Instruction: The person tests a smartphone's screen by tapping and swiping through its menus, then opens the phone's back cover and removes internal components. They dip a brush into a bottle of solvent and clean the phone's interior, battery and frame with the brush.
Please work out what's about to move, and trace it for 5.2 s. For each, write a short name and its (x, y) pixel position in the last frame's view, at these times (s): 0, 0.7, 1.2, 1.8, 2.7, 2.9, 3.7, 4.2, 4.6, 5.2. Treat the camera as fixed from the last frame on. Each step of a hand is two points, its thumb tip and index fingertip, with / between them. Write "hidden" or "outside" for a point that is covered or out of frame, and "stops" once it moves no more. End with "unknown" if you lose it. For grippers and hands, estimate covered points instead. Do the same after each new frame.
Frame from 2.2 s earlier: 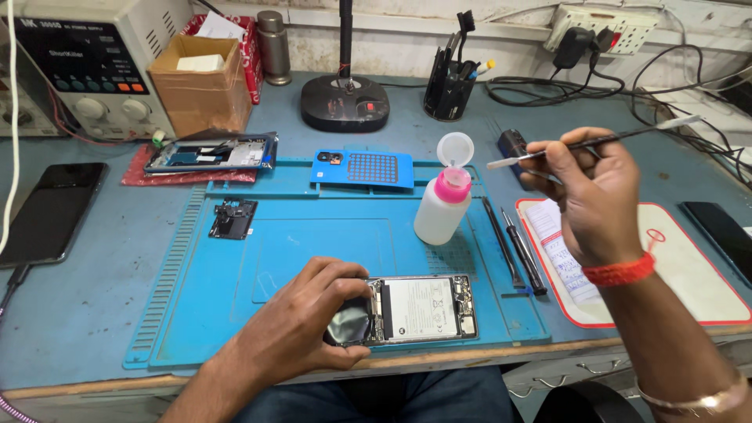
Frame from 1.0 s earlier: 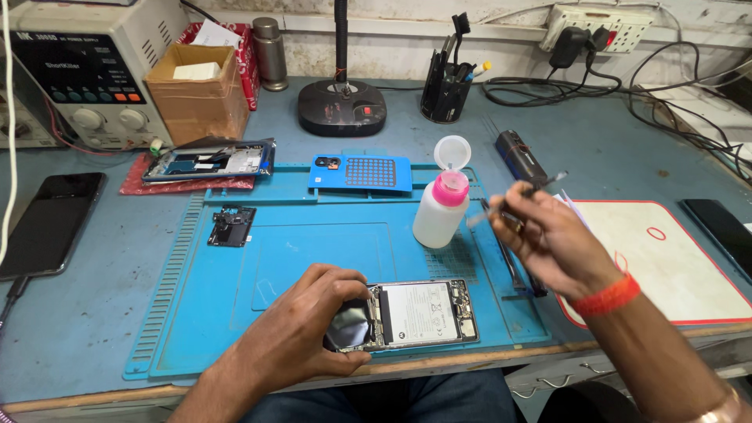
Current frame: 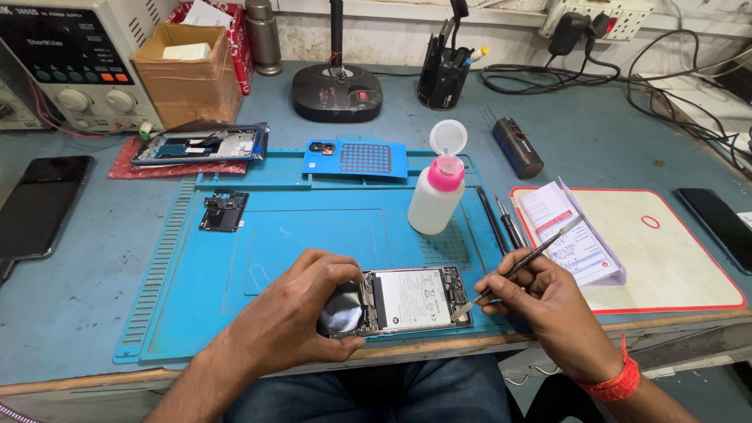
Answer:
thin black double-ended pry tool: (518, 266) (525, 264) (531, 267) (525, 272) (573, 168) (565, 131) (502, 157) (473, 230) (456, 254) (451, 256)
right hand: (499, 277)/(497, 275) (503, 280)/(499, 276) (500, 287)/(498, 280) (488, 305)/(491, 293) (532, 183)/(540, 177) (534, 135)/(538, 129) (496, 152)/(494, 154) (470, 229)/(467, 228) (445, 263)/(446, 262) (437, 272)/(438, 270)

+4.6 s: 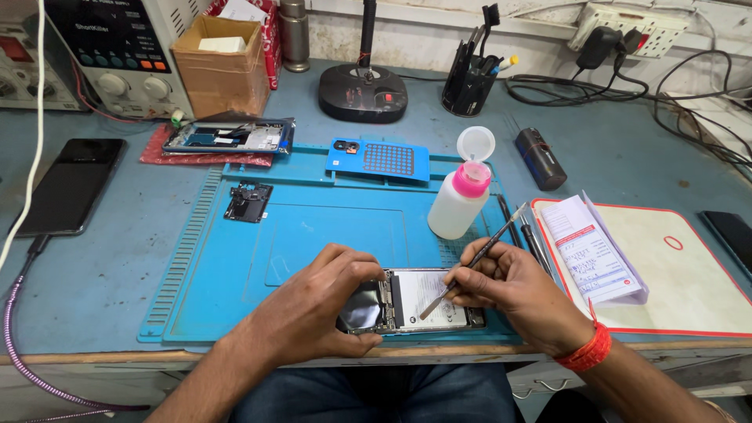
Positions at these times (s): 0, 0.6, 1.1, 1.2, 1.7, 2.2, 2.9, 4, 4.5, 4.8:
thin black double-ended pry tool: (474, 261) (470, 262) (475, 264) (474, 266) (494, 273) (488, 272) (489, 276) (501, 266) stops
left hand: (373, 346)/(377, 274) (373, 348)/(379, 275) (372, 346)/(378, 274) (372, 346)/(378, 274) (371, 345)/(377, 275) (364, 337)/(370, 271) (362, 335)/(366, 266) (368, 335)/(375, 276) stops
right hand: (462, 269)/(463, 268) (455, 277)/(455, 275) (448, 294)/(446, 287) (448, 296)/(446, 289) (466, 304)/(463, 292) (458, 300)/(456, 290) (462, 300)/(462, 288) (473, 300)/(472, 286) stops

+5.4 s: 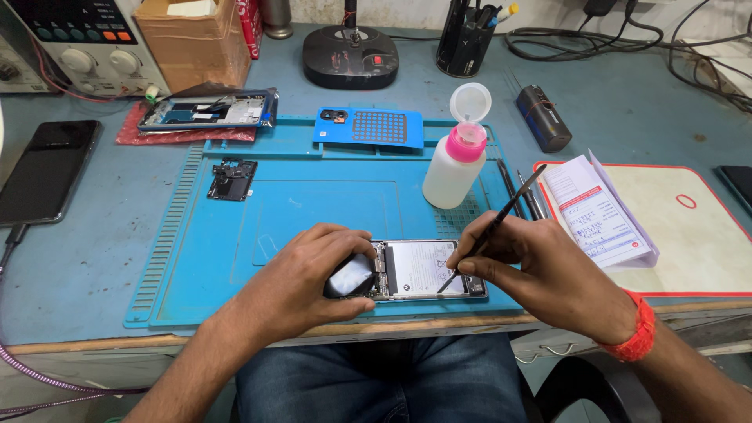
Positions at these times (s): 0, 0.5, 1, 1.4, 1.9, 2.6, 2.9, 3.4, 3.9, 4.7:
thin black double-ended pry tool: (492, 228) (484, 230) (477, 235) (489, 244) (490, 290) (477, 225) (467, 221) (467, 233) (478, 245) (461, 279)
left hand: (366, 310)/(370, 257) (367, 309)/(371, 253) (368, 309)/(372, 250) (367, 307)/(373, 250) (369, 309)/(373, 250) (371, 310)/(377, 250) (373, 312)/(377, 251) (375, 309)/(381, 249) stops
right hand: (466, 266)/(462, 252) (457, 269)/(457, 261) (459, 276)/(455, 273) (465, 276)/(464, 275) (473, 306)/(461, 299) (455, 265)/(457, 259) (447, 264)/(448, 257) (442, 276)/(444, 274) (454, 279)/(453, 280) (456, 300)/(445, 295)

